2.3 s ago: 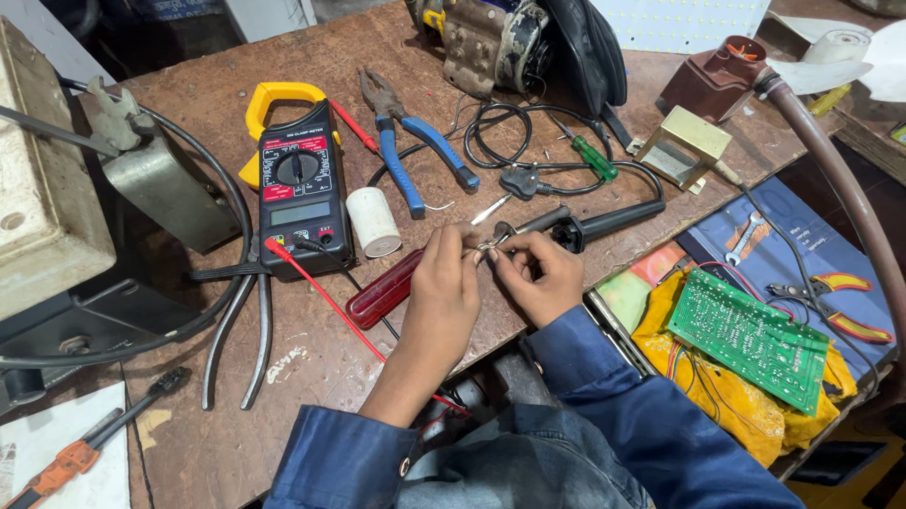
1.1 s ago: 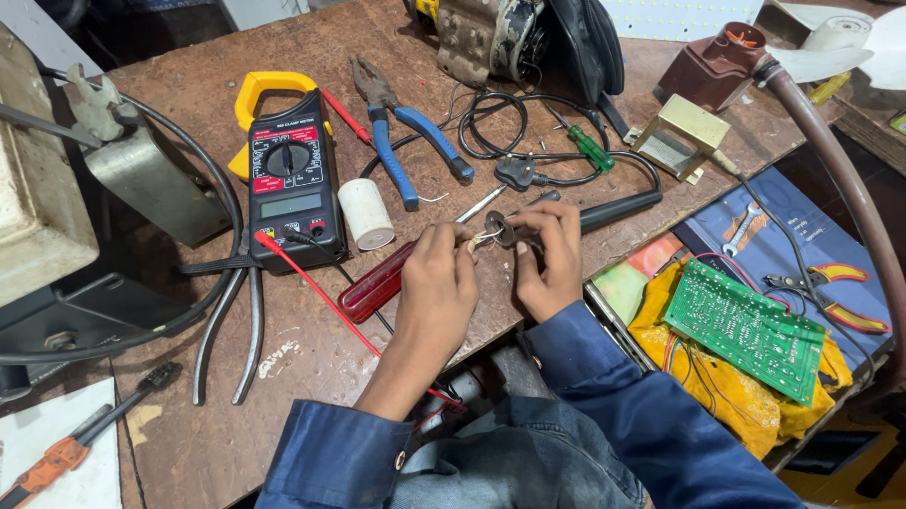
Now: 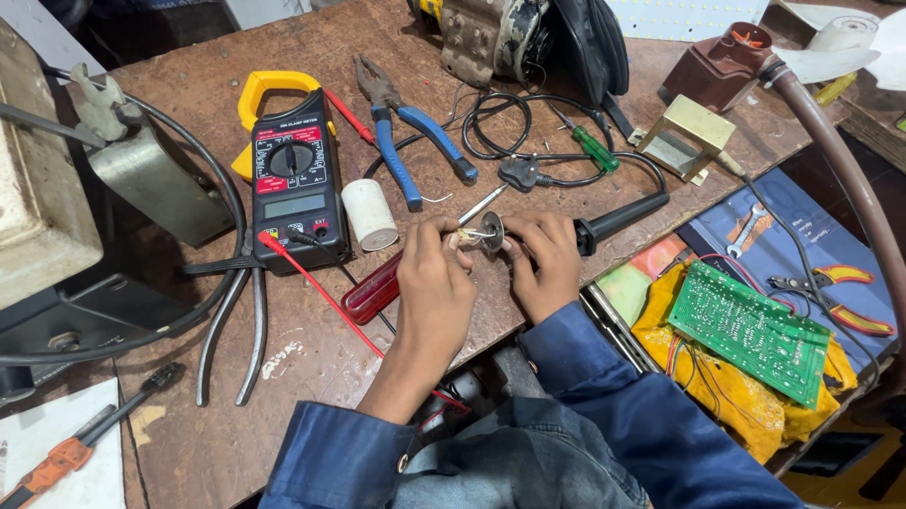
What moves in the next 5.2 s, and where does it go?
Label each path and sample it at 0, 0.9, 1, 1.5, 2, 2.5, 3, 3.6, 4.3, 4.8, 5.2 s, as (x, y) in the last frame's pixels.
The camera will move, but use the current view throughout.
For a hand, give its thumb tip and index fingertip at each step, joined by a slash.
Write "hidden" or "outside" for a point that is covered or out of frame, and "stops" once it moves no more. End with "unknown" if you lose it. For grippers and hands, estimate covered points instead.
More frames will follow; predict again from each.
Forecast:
soldering iron metal barrel with flange and white wires: (497, 235) (482, 231) (482, 232) (477, 239) (480, 243) (483, 241) (487, 241) (486, 245) stops
left hand: (445, 249)/(451, 226) (433, 239)/(439, 220) (432, 238)/(437, 219) (424, 236)/(426, 216) (427, 238)/(432, 214) (451, 235)/(451, 217) (453, 239)/(452, 222) (448, 241)/(451, 225) (449, 260)/(461, 220) (444, 256)/(457, 222) (441, 241)/(446, 210)
right hand: (504, 241)/(504, 221) (487, 248)/(493, 217) (490, 245)/(494, 220) (483, 254)/(491, 229) (481, 259)/(497, 250) (486, 256)/(501, 249) (487, 254)/(498, 223) (483, 258)/(490, 232) (484, 261)/(483, 219) (483, 259)/(485, 225) (487, 258)/(479, 219)

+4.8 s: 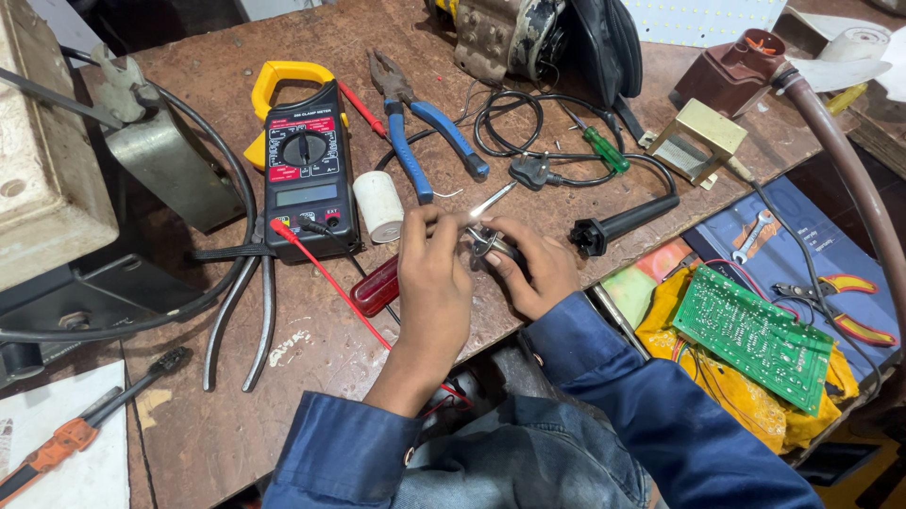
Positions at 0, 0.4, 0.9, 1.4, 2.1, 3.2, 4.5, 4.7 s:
left hand: (450, 252)/(465, 219) (448, 236)/(454, 206) (453, 236)/(454, 209) (452, 231)/(453, 207) (457, 229)/(459, 217) (452, 244)/(460, 217) (454, 256)/(464, 224) (451, 260)/(462, 222)
right hand: (488, 257)/(491, 223) (493, 256)/(486, 217) (508, 265)/(481, 220) (492, 257)/(485, 219) (487, 263)/(488, 223) stops

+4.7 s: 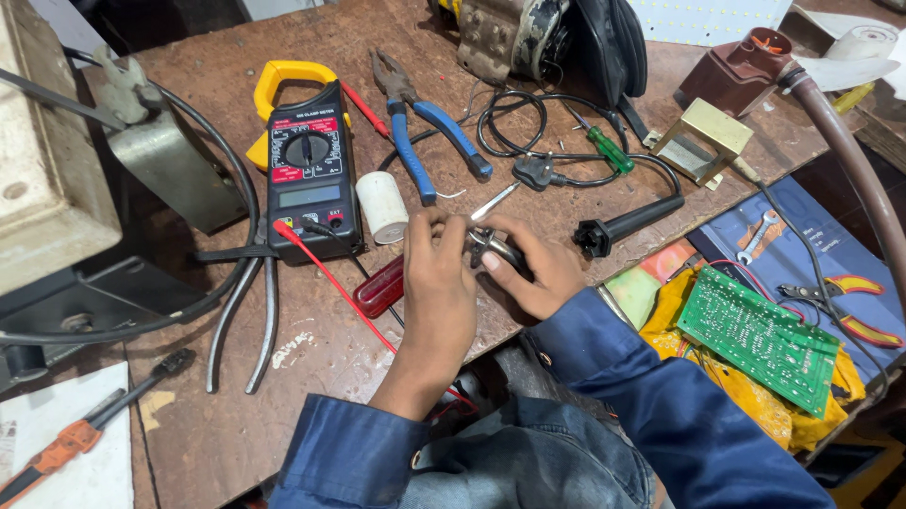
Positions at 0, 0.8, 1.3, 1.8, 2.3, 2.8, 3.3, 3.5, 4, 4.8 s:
left hand: (454, 261)/(465, 223) (451, 262)/(463, 217) (448, 257)/(460, 215) (450, 259)/(462, 215) (459, 235)/(461, 218) (461, 231)/(453, 210) (459, 230)/(450, 206) (458, 231)/(450, 206) (475, 246)/(479, 207) (479, 248)/(485, 206)
right hand: (488, 262)/(488, 221) (489, 255)/(486, 225) (483, 258)/(482, 220) (482, 262)/(479, 224) (485, 265)/(486, 227) (479, 264)/(484, 229) (481, 255)/(479, 224) (486, 255)/(482, 223) (503, 238)/(501, 208) (509, 233)/(507, 205)

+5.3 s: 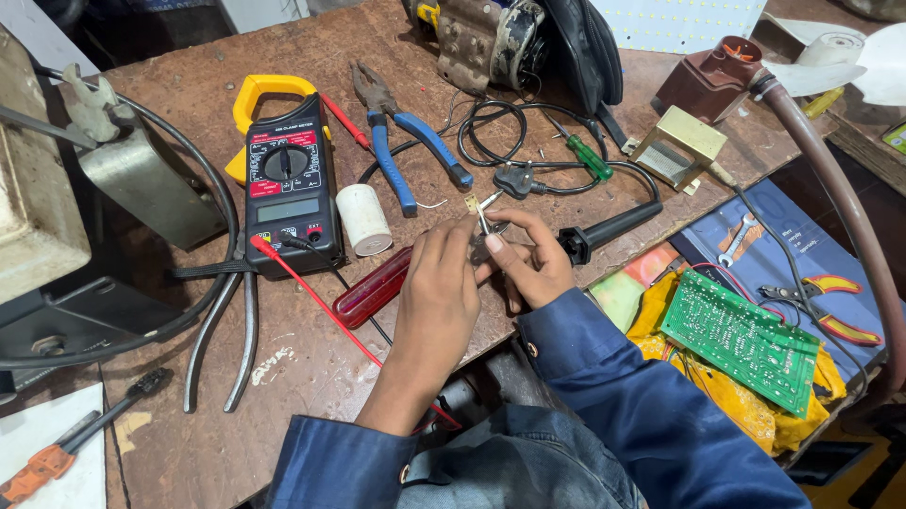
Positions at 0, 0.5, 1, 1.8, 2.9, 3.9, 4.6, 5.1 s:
right hand: (494, 244)/(491, 215) (491, 245)/(491, 220) (498, 242)/(494, 220) (498, 243)/(496, 223) (496, 249)/(491, 230) (494, 249)/(493, 227) (494, 242)/(492, 235) (492, 235)/(490, 235)

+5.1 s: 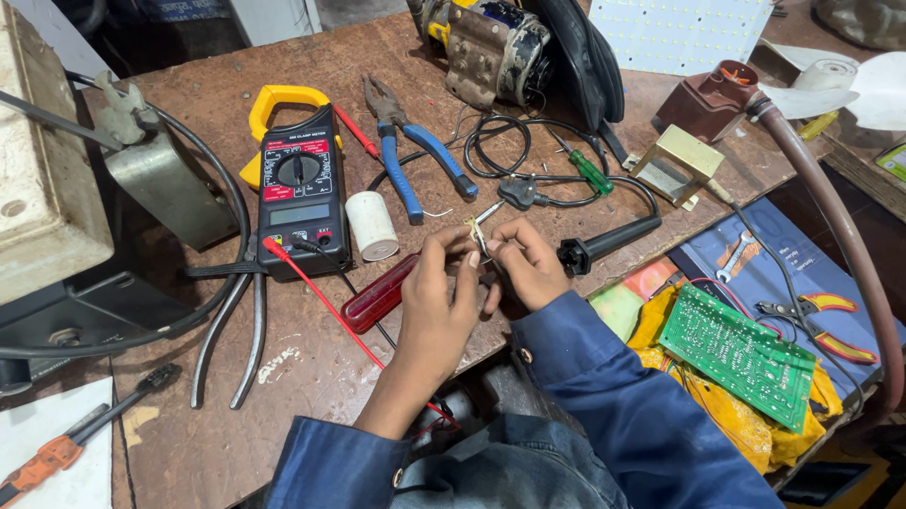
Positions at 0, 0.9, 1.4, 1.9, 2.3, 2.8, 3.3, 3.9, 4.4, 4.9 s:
soldering iron metal barrel with flange and white wires: (494, 264) (505, 271) (508, 266) (508, 276) (507, 272) (506, 279) (508, 278) (507, 281) stops
left hand: (470, 259)/(461, 233) (493, 267)/(470, 230) (495, 267)/(474, 232) (467, 253)/(467, 230) (479, 261)/(480, 248) (472, 259)/(473, 252) (476, 261)/(471, 254) (477, 260)/(475, 256) (476, 266)/(472, 265) (482, 264)/(475, 264)
right hand: (494, 245)/(492, 245) (508, 239)/(500, 237) (510, 236)/(496, 239) (504, 248)/(499, 255) (502, 245)/(484, 253) (498, 249)/(483, 261) stops

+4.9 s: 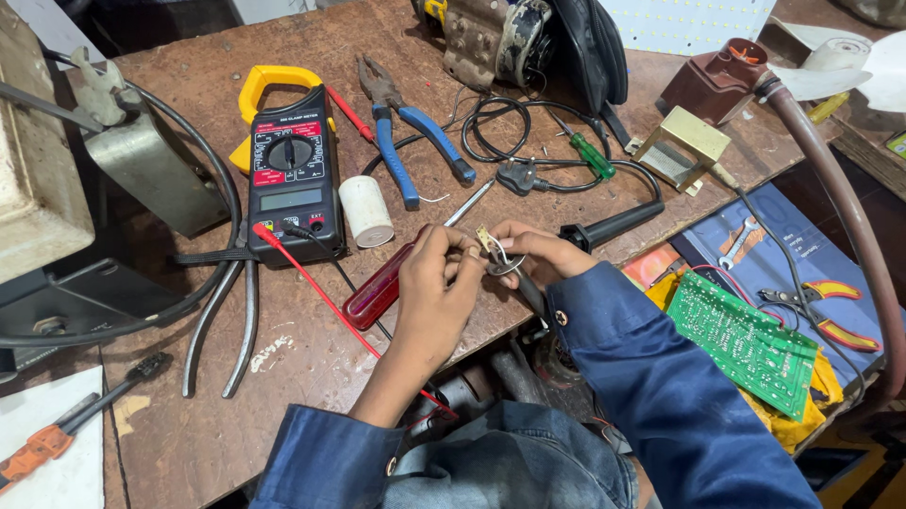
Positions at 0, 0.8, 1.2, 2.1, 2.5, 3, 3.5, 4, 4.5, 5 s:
left hand: (480, 251)/(473, 251) (482, 253)/(478, 247) (486, 254)/(480, 243) (485, 260)/(482, 248) (483, 256)/(478, 243) (490, 254)/(469, 239) (494, 259)/(477, 234) (488, 258)/(480, 228) (486, 258)/(481, 230) (476, 258)/(465, 237)
right hand: (505, 244)/(489, 249) (509, 245)/(489, 232) (514, 240)/(492, 220) (511, 242)/(480, 223) (510, 247)/(478, 223) (508, 252)/(475, 219) (508, 251)/(482, 198) (511, 253)/(483, 198) (510, 250)/(486, 195) (502, 256)/(478, 201)

